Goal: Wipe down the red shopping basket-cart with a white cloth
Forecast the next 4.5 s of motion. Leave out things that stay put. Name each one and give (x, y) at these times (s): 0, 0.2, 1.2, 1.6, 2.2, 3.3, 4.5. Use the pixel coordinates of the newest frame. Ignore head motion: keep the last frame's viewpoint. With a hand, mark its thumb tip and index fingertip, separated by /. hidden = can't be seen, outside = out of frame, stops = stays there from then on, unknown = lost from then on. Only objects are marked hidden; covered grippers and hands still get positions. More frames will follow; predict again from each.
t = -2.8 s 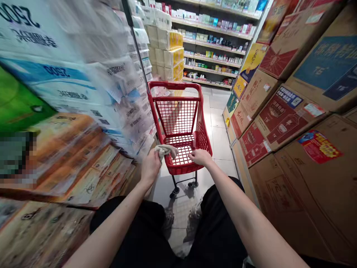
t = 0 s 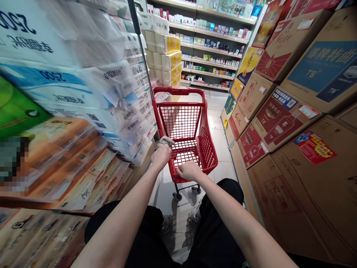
white cloth: (166, 142) (169, 143) (167, 139) (169, 144) (175, 145) (171, 137) (170, 136)
left hand: (170, 148)/(163, 148) (173, 149)/(166, 149) (172, 144)/(165, 144) (175, 149)/(168, 149) (180, 151)/(173, 151) (177, 141)/(169, 140) (176, 139)/(168, 139)
right hand: (177, 168)/(183, 173) (181, 166)/(185, 172) (183, 168)/(188, 172) (193, 167)/(199, 173) (199, 167)/(205, 174) (203, 162)/(207, 169) (187, 164)/(192, 168)

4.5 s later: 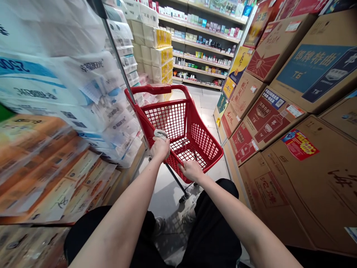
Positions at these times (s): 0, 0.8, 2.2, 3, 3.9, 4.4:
white cloth: (160, 136) (161, 137) (155, 140) (165, 143) (156, 138) (152, 136)
left hand: (166, 140)/(158, 140) (167, 138)/(158, 139) (163, 139)/(155, 144) (166, 149)/(168, 138) (154, 140)/(159, 139) (151, 139)/(154, 136)
right hand: (179, 165)/(183, 168) (189, 165)/(196, 169) (178, 154)/(183, 155) (182, 153)/(188, 155) stops

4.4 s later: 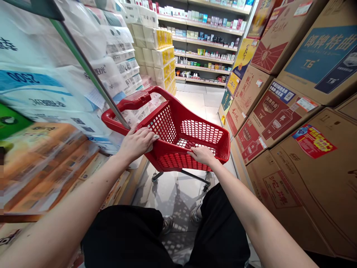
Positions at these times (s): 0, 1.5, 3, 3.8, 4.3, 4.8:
white cloth: (155, 138) (149, 159) (162, 156) (162, 152) (148, 149) (156, 153)
left hand: (154, 141)/(157, 137) (148, 159)/(150, 155) (158, 155)/(160, 156) (171, 143)/(171, 142) (158, 139)/(158, 134) (164, 142)/(163, 139)
right hand: (188, 152)/(194, 154) (191, 153)/(197, 155) (191, 151)/(197, 158) (193, 152)/(199, 159) (193, 151)/(198, 158) (199, 149)/(203, 155)

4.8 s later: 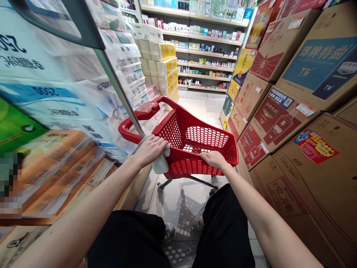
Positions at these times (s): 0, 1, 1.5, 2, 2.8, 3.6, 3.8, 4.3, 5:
red shopping basket-cart: (185, 143) (186, 143) (186, 144) (186, 142) (186, 143) (188, 143) (187, 142) (190, 143) (193, 141)
white cloth: (160, 159) (160, 158) (158, 156) (164, 152) (158, 156) (161, 151) (161, 151) (168, 149) (170, 150)
left hand: (167, 148)/(166, 145) (164, 151)/(172, 144) (156, 157)/(165, 154) (168, 152)/(170, 149) (156, 155)/(156, 153) (158, 141)/(151, 134) (157, 141)/(150, 135) (160, 138)/(155, 140) (163, 143)/(162, 141)
right hand: (201, 154)/(205, 160) (195, 150)/(200, 157) (198, 150)/(202, 157) (182, 149)/(187, 154) (187, 149)/(191, 155) (188, 150)/(193, 155) (188, 150)/(192, 154) (193, 148)/(196, 154) (187, 139)/(190, 149)

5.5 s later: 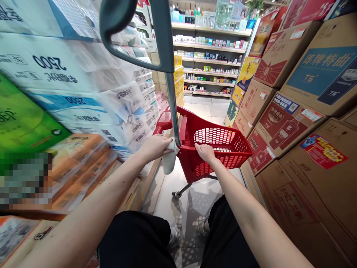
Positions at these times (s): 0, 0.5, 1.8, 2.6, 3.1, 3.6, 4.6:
red shopping basket-cart: (200, 145) (200, 145) (197, 145) (196, 145) (197, 145) (198, 145) (191, 143)
white cloth: (170, 154) (178, 159) (178, 156) (173, 160) (174, 154) (163, 157) (178, 163)
left hand: (173, 149)/(168, 148) (186, 157)/(178, 151) (177, 149)/(169, 149) (167, 156)/(172, 151) (170, 146)/(169, 145) (159, 156)/(168, 147) (175, 157)/(172, 155)
right hand: (196, 144)/(198, 153) (200, 143)/(202, 152) (195, 142)/(195, 150) (179, 144)/(180, 148) (174, 143)/(180, 148) (176, 144)/(184, 149) (180, 144)/(183, 148)

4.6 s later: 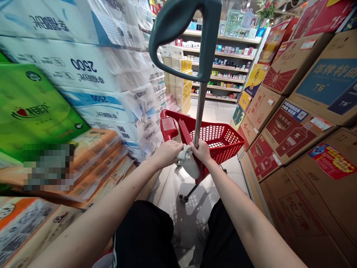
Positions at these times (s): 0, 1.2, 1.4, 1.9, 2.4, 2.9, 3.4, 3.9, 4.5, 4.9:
red shopping basket-cart: (201, 143) (192, 140) (192, 140) (193, 139) (195, 138) (197, 140) stops
white cloth: (188, 161) (173, 155) (172, 158) (179, 153) (176, 151) (156, 142) (178, 159) (177, 155) (178, 161) (182, 158)
left hand: (186, 155)/(182, 153) (175, 154)/(176, 153) (175, 158)/(175, 156) (180, 153)/(180, 153) (177, 151)/(178, 143) (155, 143)/(158, 133) (175, 152)/(186, 147) (181, 141)/(184, 140) (188, 141)/(182, 148) (188, 148)/(187, 151)
right hand: (190, 143)/(193, 147) (190, 143)/(193, 149) (191, 144)/(194, 149) (194, 144)/(198, 149) (192, 142)/(194, 146) (194, 145)/(196, 149) (196, 144)/(200, 149) (194, 143)/(198, 148) (193, 139)/(196, 146) (198, 139)/(196, 146)

